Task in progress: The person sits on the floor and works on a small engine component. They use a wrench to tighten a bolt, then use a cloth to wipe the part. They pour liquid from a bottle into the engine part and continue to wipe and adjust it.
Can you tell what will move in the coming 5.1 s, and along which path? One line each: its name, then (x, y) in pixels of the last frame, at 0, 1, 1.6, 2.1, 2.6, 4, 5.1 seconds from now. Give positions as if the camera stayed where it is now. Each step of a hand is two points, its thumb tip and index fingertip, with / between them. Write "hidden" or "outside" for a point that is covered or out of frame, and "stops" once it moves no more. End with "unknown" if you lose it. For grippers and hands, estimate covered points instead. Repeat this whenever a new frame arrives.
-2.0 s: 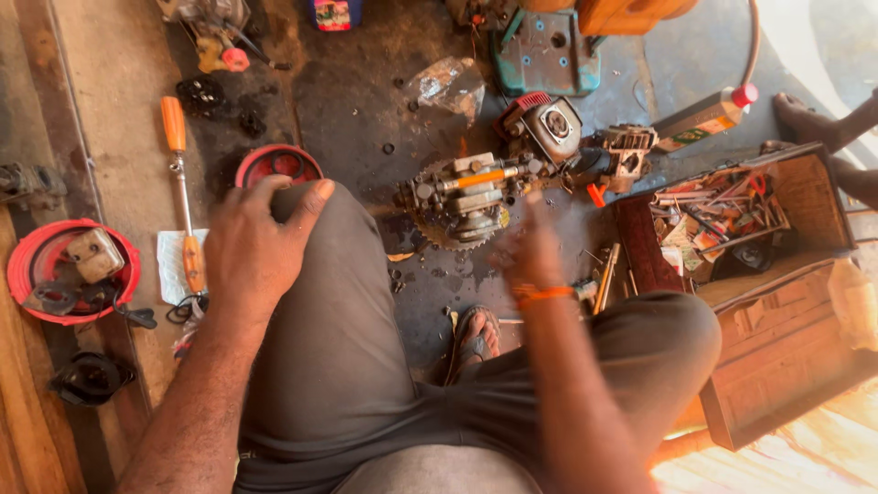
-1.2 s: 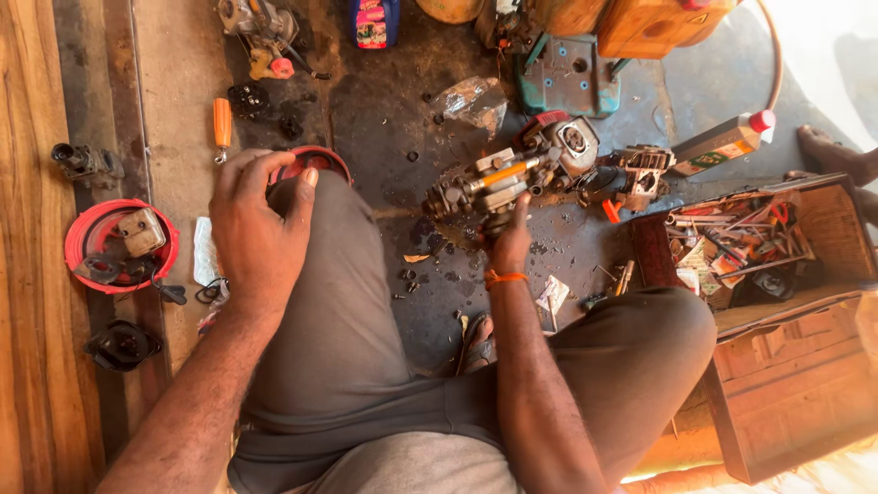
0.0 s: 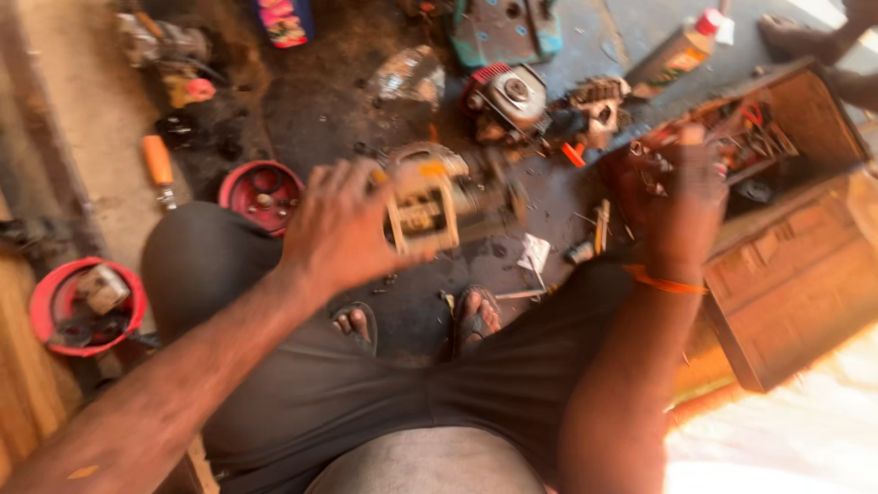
metal pump assembly with gear: (439, 206) (435, 187) (431, 177) (429, 176) (432, 175) (431, 180) (432, 182)
red, yellow and navy cloth: hidden (684, 227) (456, 226) (468, 232) (464, 229) (456, 232) (453, 232)
left hand: (431, 264)/(410, 171) (435, 238)/(421, 170) (431, 215)/(441, 169) (433, 208)/(445, 168) (432, 216)/(445, 171) (428, 220)/(442, 172) (437, 223)/(441, 173)
right hand: (678, 133)/(636, 136) (693, 236)/(699, 228) (471, 226)/(463, 203) (484, 237)/(486, 228) (469, 212)/(475, 198) (460, 249)/(460, 235) (453, 251)/(450, 230)

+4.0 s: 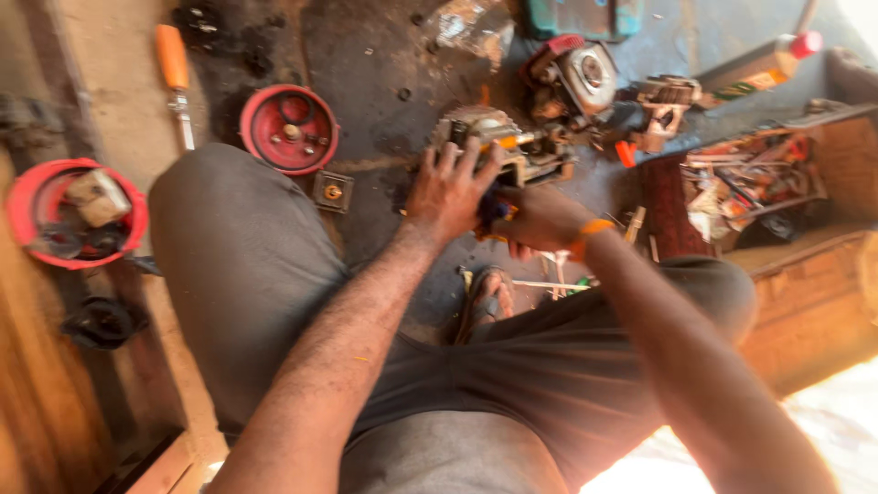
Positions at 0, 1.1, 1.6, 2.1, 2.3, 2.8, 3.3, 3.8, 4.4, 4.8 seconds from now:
red, yellow and navy cloth: (494, 210) (492, 211) (496, 188) (548, 177) (518, 159) (525, 165) (516, 171) (512, 179) (510, 173) (510, 166)
left hand: (463, 191)/(494, 144) (472, 196)/(493, 145) (476, 192)/(494, 132) (503, 210)/(487, 127) (492, 202)/(487, 128) (503, 207)/(494, 128) (498, 198)/(489, 122) (492, 209)/(493, 135) (491, 203)/(493, 128) (482, 202)/(488, 126)
right hand: (497, 230)/(496, 214) (490, 232)/(486, 207) (494, 190)/(498, 173) (553, 177)/(563, 165) (514, 179)/(517, 172) (503, 210)/(488, 179) (532, 205)/(519, 174) (491, 214)/(486, 200) (496, 215)/(501, 202) (480, 201)/(495, 183)

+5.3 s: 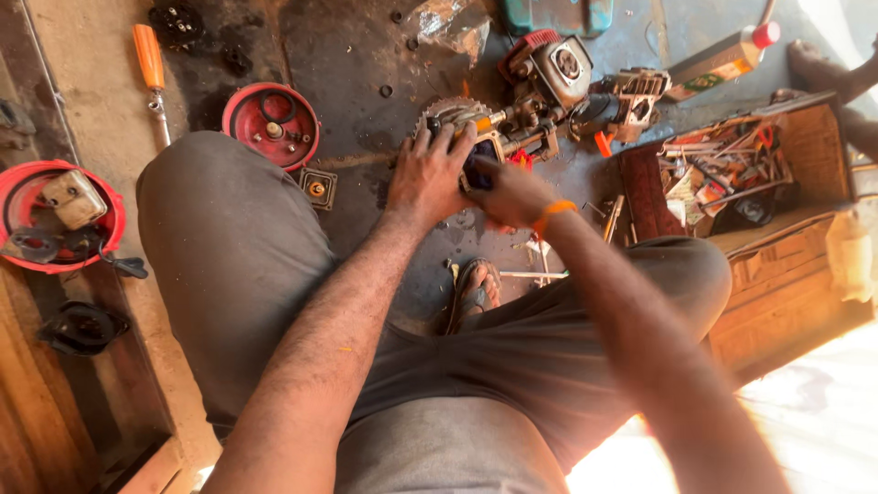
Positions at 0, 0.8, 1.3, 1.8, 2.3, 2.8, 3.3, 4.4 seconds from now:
red, yellow and navy cloth: (491, 165) (725, 216) (620, 345) hidden hidden hidden hidden hidden
square metal cover with orange cap: (317, 188) (317, 188) (317, 188) (317, 188) (317, 188) (317, 188) hidden (315, 211)
left hand: (475, 198)/(470, 121) (486, 179)/(460, 109) (453, 174)/(446, 105) (464, 180)/(441, 107) (472, 193)/(451, 89) (474, 195)/(457, 81) (440, 78)/(383, 16) (135, 192)/(96, 175)
right hand: (475, 194)/(469, 171) (785, 220)/(774, 229) (624, 334)/(616, 327) (593, 298)/(580, 288) (710, 278)/(672, 251) (717, 276)/(684, 253) (650, 237)/(681, 226) (325, 240)/(323, 198)

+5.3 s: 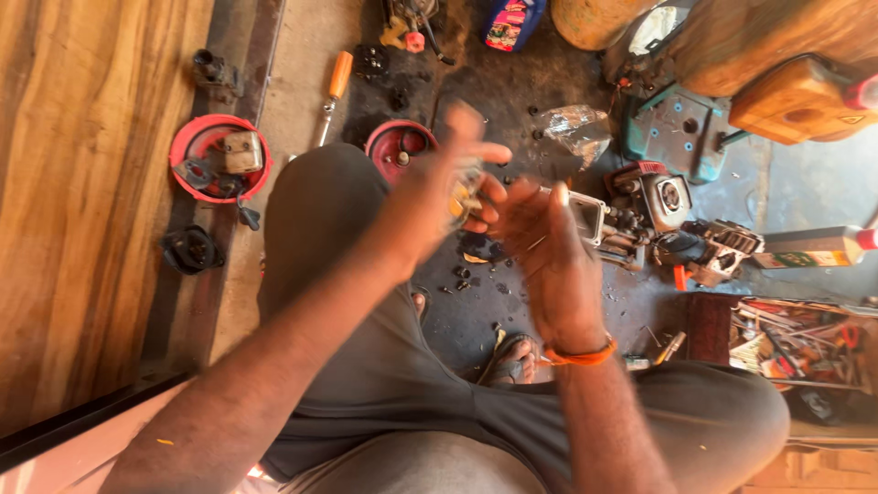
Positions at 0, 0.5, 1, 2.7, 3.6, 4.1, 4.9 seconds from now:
red, yellow and navy cloth: hidden hidden hidden (569, 414) (693, 405) (578, 309) (560, 328)
square metal cover with orange cap: (465, 196) (426, 134) (450, 118) hidden (598, 295) (592, 292) (575, 306)
bunch of small screws: hidden (458, 254) hidden hidden hidden (465, 278) (465, 278)
left hand: (474, 132)/(511, 156) (425, 54)/(461, 89) (405, 27)/(484, 89) (427, 85)/(467, 134) (587, 211)/(618, 282) (590, 246)/(594, 299) (578, 261)/(584, 316)
right hand: (535, 201)/(503, 180) (472, 232)/(447, 235) (428, 261)/(429, 247) (565, 417)/(581, 432) (663, 409)/(703, 388) (568, 339)/(571, 316) (572, 357)/(567, 323)

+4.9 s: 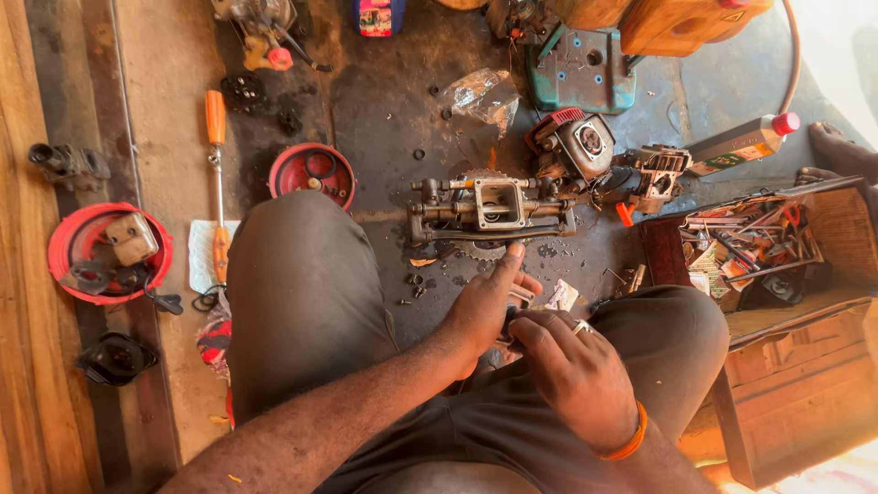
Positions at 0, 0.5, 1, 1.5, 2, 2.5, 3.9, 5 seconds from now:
red, yellow and navy cloth: (512, 322) (512, 313) (515, 339) (517, 361) (550, 344) hidden (554, 399) (492, 318)
square metal cover with orange cap: (517, 299) (512, 300) (527, 304) (525, 306) (522, 335) (574, 391) (473, 319) (476, 323)
left hand: (512, 246)/(537, 295) (511, 251)/(534, 304) (528, 258)/(534, 308) (541, 301)/(535, 282) (515, 271)/(541, 294) (636, 422)/(600, 300) (488, 286)/(543, 282) (486, 271)/(520, 287)
right hand: (532, 346)/(515, 317) (527, 357)/(510, 322) (543, 343)/(525, 305) (511, 340)/(497, 351) (537, 347)/(555, 299) (530, 385)/(518, 370) (572, 370)/(537, 378) (516, 323)/(508, 295)

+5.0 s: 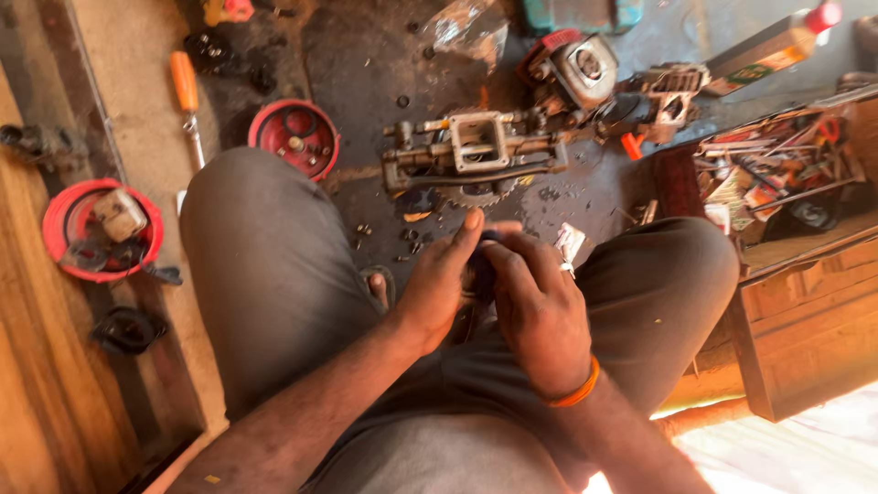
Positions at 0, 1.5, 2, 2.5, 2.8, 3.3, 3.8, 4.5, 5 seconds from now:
red, yellow and navy cloth: (483, 268) (589, 308) (589, 308) (589, 308) (589, 308) (589, 308) (589, 308) hidden hidden
square metal cover with orange cap: (471, 274) (760, 253) (606, 255) (553, 256) (535, 256) stops
grey oil bottle with red cap: (766, 54) (766, 54) (766, 54) (766, 54) (766, 54) (766, 54) (766, 54) outside (826, 112)
left hand: (468, 219)/(510, 233) (651, 224)/(667, 164) unknown
right hand: (502, 270)/(490, 242) (687, 251)/(668, 220) (534, 243)/(534, 245) (828, 125)/(763, 126) outside/(866, 81) outside/(851, 93) outside/(844, 99) (846, 45)/outside (835, 151)/(821, 141)

